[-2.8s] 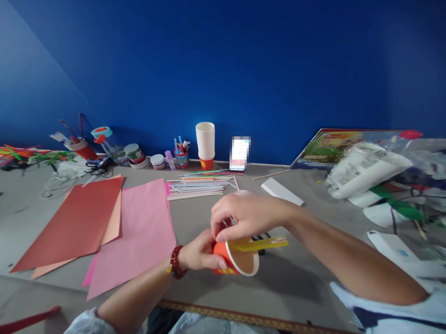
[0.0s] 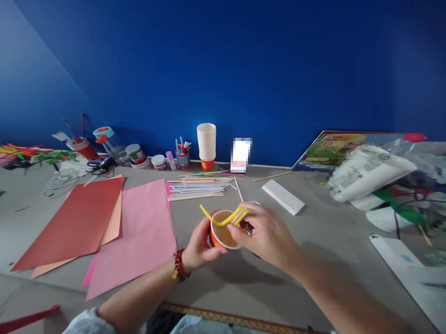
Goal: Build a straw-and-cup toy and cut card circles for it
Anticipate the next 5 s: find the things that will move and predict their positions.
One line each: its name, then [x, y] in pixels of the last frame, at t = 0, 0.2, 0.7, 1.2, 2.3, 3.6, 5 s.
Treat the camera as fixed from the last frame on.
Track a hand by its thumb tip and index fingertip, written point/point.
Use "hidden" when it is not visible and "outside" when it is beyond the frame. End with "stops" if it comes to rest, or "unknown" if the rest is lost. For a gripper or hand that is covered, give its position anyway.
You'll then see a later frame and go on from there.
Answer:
red paper cup: [226, 232] [225, 229] [226, 230] [224, 228] [225, 227] [219, 238] [219, 235]
taped yellow and pink straws: [235, 218] [235, 216] [234, 215] [225, 206] [228, 215] [233, 206] [237, 202]
left hand: [227, 254]/[223, 214] [226, 248]/[219, 211] [226, 250]/[222, 211] [224, 246]/[218, 210] [224, 248]/[219, 210] [211, 215]/[230, 232] [212, 236]/[227, 215]
right hand: [232, 223]/[241, 233] [230, 221]/[239, 230] [234, 220]/[230, 223] [237, 214]/[242, 214] [249, 220]/[246, 220] [238, 230]/[228, 229] [227, 227]/[224, 233]

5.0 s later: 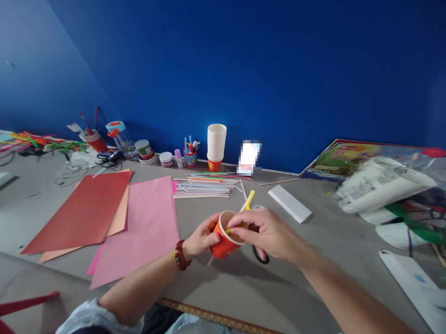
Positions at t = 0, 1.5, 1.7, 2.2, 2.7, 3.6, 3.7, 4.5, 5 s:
taped yellow and pink straws: [246, 205] [250, 208] [247, 206] [251, 208] [250, 208] [235, 210] [235, 210] [237, 224] [235, 220]
left hand: [219, 237]/[234, 218] [223, 241]/[238, 224] [222, 240]/[237, 223] [225, 247]/[239, 224] [223, 246]/[239, 223] [207, 233]/[232, 216] [206, 231]/[233, 217] [209, 227]/[238, 224] [206, 230]/[232, 221]
right hand: [235, 229]/[231, 235] [234, 235]/[234, 242] [235, 234]/[235, 242] [234, 241]/[232, 247] [233, 242]/[229, 250] [244, 241]/[243, 226] [240, 249]/[242, 226] [231, 230]/[234, 234] [228, 266]/[224, 214]

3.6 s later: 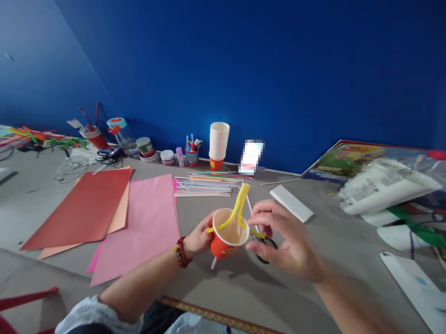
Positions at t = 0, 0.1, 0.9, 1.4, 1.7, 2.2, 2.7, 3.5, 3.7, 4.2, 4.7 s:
red paper cup: [227, 236] [226, 237] [229, 240] [229, 236] [234, 224] [238, 226] [238, 228] [241, 225] [243, 225] [241, 232] [239, 231]
taped yellow and pink straws: [238, 210] [237, 210] [240, 223] [237, 219] [242, 211] [243, 211] [246, 214] [242, 207] [247, 213] stops
left hand: [209, 233]/[233, 216] [208, 231]/[234, 217] [211, 226]/[240, 224] [208, 229]/[234, 221] [217, 221]/[223, 212] [216, 216]/[219, 220] [218, 219]/[222, 220] [209, 209]/[212, 227] [210, 208]/[215, 216] [223, 218]/[223, 220] [235, 239]/[229, 204]
right hand: [247, 241]/[246, 226] [243, 249]/[244, 226] [234, 230]/[237, 233] [230, 266]/[226, 214] [230, 237]/[233, 211] [236, 233]/[233, 210] [235, 247]/[232, 203] [237, 237]/[232, 206] [238, 239]/[234, 207] [239, 242]/[232, 211] [237, 234]/[231, 205]

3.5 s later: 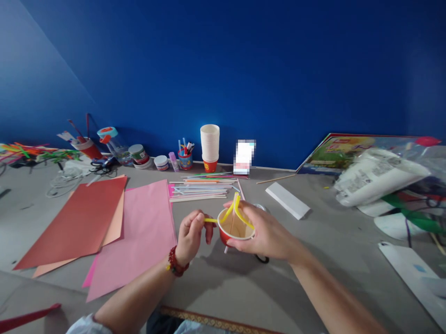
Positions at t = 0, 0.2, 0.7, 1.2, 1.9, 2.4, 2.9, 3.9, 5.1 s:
red paper cup: [234, 227] [236, 226] [235, 235] [232, 233] [235, 239] [235, 238] [227, 227] [217, 235] [220, 233]
taped yellow and pink straws: [235, 209] [239, 214] [238, 215] [238, 212] [242, 212] [237, 213] [224, 206] [219, 212] [224, 216]
left hand: [201, 214]/[207, 231] [202, 213]/[208, 220] [216, 221]/[217, 223] [229, 242]/[222, 206] [228, 246]/[227, 212] [227, 244]/[228, 210] [220, 232]/[215, 200] [218, 240]/[207, 205] [230, 251]/[218, 207]
right hand: [230, 240]/[225, 208] [231, 242]/[227, 209] [233, 244]/[225, 213] [230, 236]/[224, 207] [235, 216]/[234, 215] [235, 213]/[236, 221] [251, 226]/[249, 216] [246, 234]/[245, 236] [259, 221]/[245, 210]

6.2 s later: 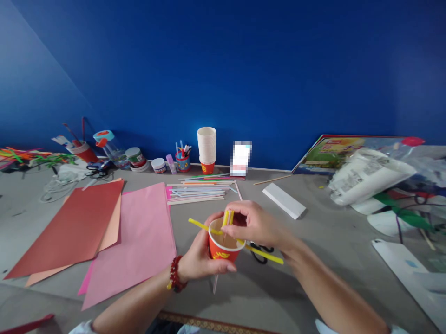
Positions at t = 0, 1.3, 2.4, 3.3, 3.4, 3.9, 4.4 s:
red paper cup: [225, 244] [233, 240] [228, 236] [228, 237] [228, 238] [228, 237] [222, 231]
taped yellow and pink straws: [227, 224] [230, 219] [233, 213] [231, 212] [231, 211] [231, 212] [223, 205]
left hand: [234, 275]/[225, 213] [205, 223]/[212, 226] [219, 235]/[219, 211] [224, 237]/[224, 212] [223, 236]/[222, 210] [223, 235]/[220, 211] [216, 224]/[216, 210]
right hand: [225, 229]/[232, 228] [233, 253]/[226, 210] [246, 205]/[236, 193] [226, 208]/[237, 215] [226, 208]/[235, 213] [235, 198]/[232, 201] [248, 229]/[247, 221]

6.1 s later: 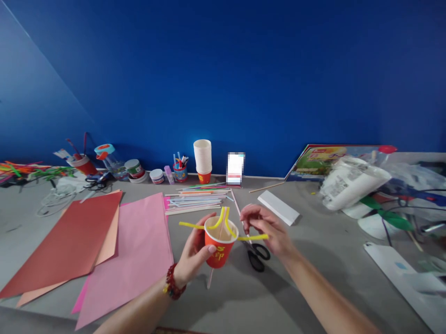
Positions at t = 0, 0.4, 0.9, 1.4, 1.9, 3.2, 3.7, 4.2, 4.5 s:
left hand: [213, 244]/[211, 214] [218, 252]/[218, 220] [211, 239]/[213, 216] [208, 237]/[210, 218] [208, 237]/[212, 218] [211, 235]/[213, 219] [212, 235]/[215, 221] [215, 237]/[219, 224] [214, 238]/[218, 223]
right hand: [250, 219]/[243, 216] [229, 232]/[227, 230] [235, 208]/[233, 211] [239, 182]/[242, 179] [238, 181]/[240, 178] unknown

